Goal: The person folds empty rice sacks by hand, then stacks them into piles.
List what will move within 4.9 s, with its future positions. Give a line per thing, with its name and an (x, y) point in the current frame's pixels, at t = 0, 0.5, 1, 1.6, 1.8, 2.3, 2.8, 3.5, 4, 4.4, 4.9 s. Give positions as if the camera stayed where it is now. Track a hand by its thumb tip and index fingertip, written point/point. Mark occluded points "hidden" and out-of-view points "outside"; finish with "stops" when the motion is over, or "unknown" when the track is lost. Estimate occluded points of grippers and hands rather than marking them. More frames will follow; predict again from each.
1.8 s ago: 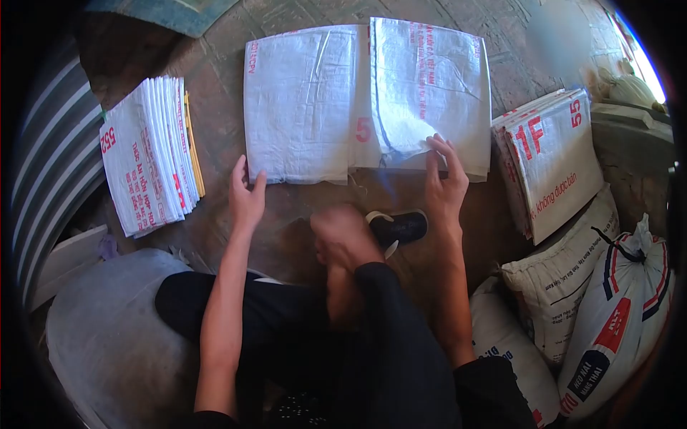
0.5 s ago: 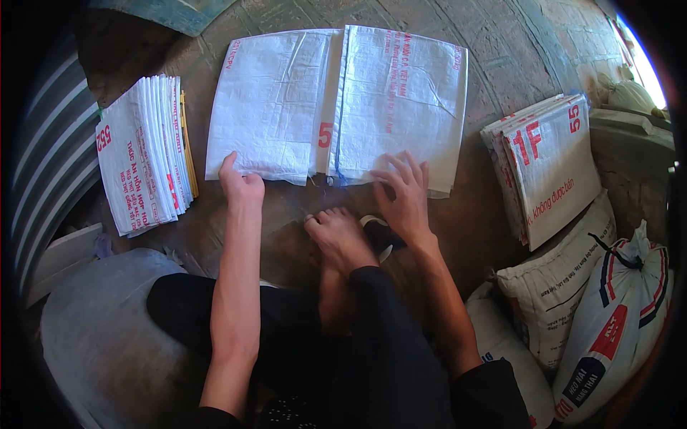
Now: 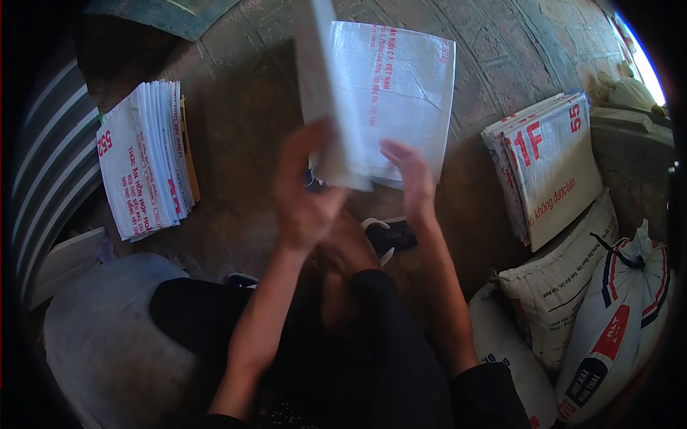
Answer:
white woven sack with red 51F print: (365, 105) (385, 109) (380, 114) (490, 126) (566, 152) (558, 167) (574, 168) stops
white 552SF sack with green edge: (132, 164) (132, 164) (132, 164) (132, 164) (132, 164) (132, 164) (132, 164) (130, 170) (131, 170) (153, 150) (322, 106)
left hand: (344, 169)/(329, 135) (331, 178)/(311, 155) (318, 150)/(316, 143) (382, 188)/(387, 157) (414, 240)/(423, 204) (253, 247)/(250, 224) (155, 189)/(137, 183) (141, 201)/(130, 194) (163, 202)/(151, 194) (177, 187)/(171, 172) (242, 215)/(241, 184)
right hand: (416, 154)/(390, 143) (443, 164)/(450, 149) (435, 168)/(432, 158) (533, 230)/(538, 206) (568, 247)/(571, 227) (558, 226)/(559, 220) (573, 19)/outside (308, 266)/(293, 238) (320, 257)/(306, 233) (286, 264)/(292, 196) (348, 167)/(376, 103)

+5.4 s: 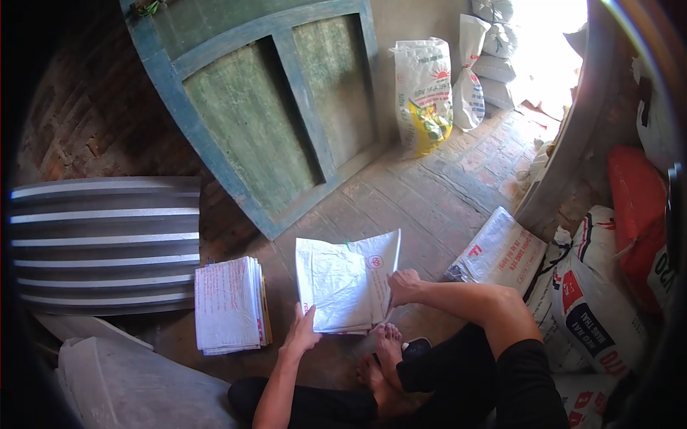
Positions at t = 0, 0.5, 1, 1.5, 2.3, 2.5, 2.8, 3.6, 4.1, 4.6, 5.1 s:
white 552SF sack with green edge: (347, 285) (349, 283) (331, 249) (335, 281) (338, 285) (347, 281) (352, 278) (357, 281) (341, 289) (368, 285) (374, 285)
left hand: (322, 334)/(313, 308) (316, 322)/(311, 315) (247, 301)/(248, 303) (248, 305)/(250, 306) (283, 297)/(281, 294) (306, 307)/(302, 302) (324, 329)/(317, 320) (304, 335)/(299, 337) (280, 304)/(273, 301) (376, 326)/(371, 311) (342, 323)/(324, 315)
right hand: (394, 306)/(396, 287) (399, 274)/(404, 272) (429, 208)/(432, 216) (445, 232)/(448, 233) (412, 253)/(410, 246) (404, 285)/(402, 276) (418, 304)/(413, 294) (412, 293)/(409, 284) (398, 289)/(399, 285) (387, 304)/(383, 311) (403, 304)/(407, 296)

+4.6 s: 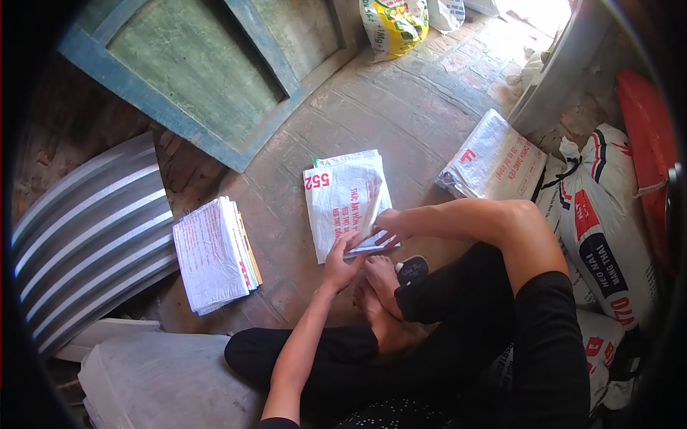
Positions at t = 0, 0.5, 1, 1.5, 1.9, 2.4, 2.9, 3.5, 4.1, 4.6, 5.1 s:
white 552SF sack with green edge: (346, 204) (355, 201) (358, 200) (357, 184) (478, 123) (504, 165) (497, 167) stops
white sack with red band and fine print: (209, 255) (209, 255) (209, 255) (209, 255) (209, 255) (209, 255) (209, 255) (206, 255) (202, 255) (192, 250) (270, 223)
left hand: (364, 251)/(355, 233) (328, 249)/(308, 243) (332, 239)/(331, 233) (321, 220)/(325, 214) (346, 232)/(347, 216) (311, 255)/(310, 245) (228, 258)/(217, 254) (237, 273)/(225, 266) (208, 275)/(199, 263) (200, 262)/(200, 249) (253, 202)/(259, 197)
right hand: (373, 222)/(370, 230) (392, 220)/(395, 210) (394, 239)/(394, 231) (381, 177)/(386, 174) (512, 163)/(511, 163) (522, 189)/(537, 186) (395, 112)/(389, 108) (374, 226)/(366, 218) (388, 220)/(380, 211) (373, 234)/(367, 223) (342, 271)/(350, 248)

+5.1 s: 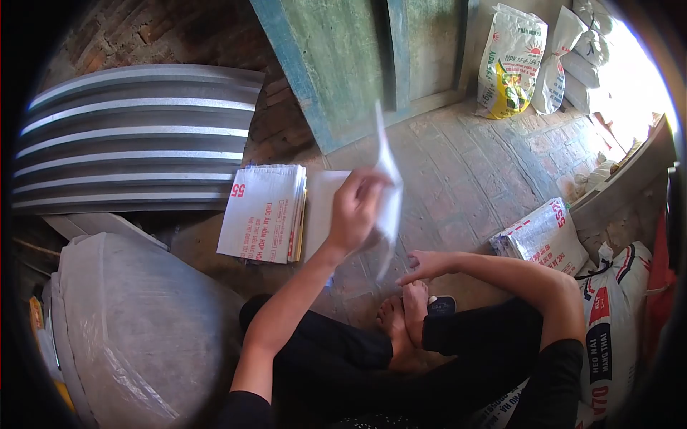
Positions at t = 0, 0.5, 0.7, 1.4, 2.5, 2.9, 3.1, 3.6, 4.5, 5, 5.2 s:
white sack with red band and fine print: (360, 209) (374, 130) (379, 200) (390, 246) (400, 211) (393, 221) (398, 219) (398, 218) (403, 221) (408, 223) (409, 224)
left hand: (380, 183)/(386, 182) (206, 82)/(213, 59) (258, 192)/(260, 185) (334, 281)/(335, 258) (246, 197)/(238, 188) (248, 215)/(252, 213) (266, 214)/(265, 208) (273, 205)/(266, 197) (346, 254)/(335, 233) (361, 235)/(348, 220) (342, 241)/(330, 235)
right hand: (401, 278)/(409, 264) (444, 212)/(430, 229) (466, 218)/(463, 232) (476, 287)/(462, 290) (544, 160)/(544, 164) (536, 214)/(550, 245) (531, 204)/(547, 236) (509, 191)/(526, 176) (456, 265)/(450, 246) (462, 269)/(458, 254) (458, 270)/(459, 270)

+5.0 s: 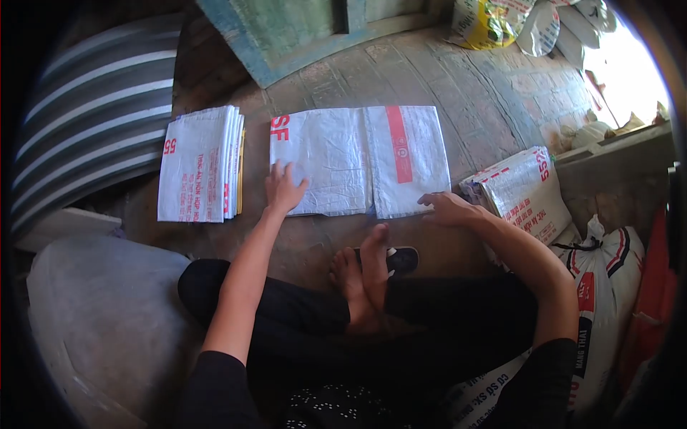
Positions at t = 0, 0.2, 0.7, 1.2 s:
left hand: (304, 180)/(288, 164) (284, 187)/(271, 181) (264, 182)/(261, 182) (324, 150)/(317, 139)
right hand: (425, 221)/(421, 202) (421, 220)/(422, 219) (413, 216)/(411, 218) (398, 180)/(391, 194)

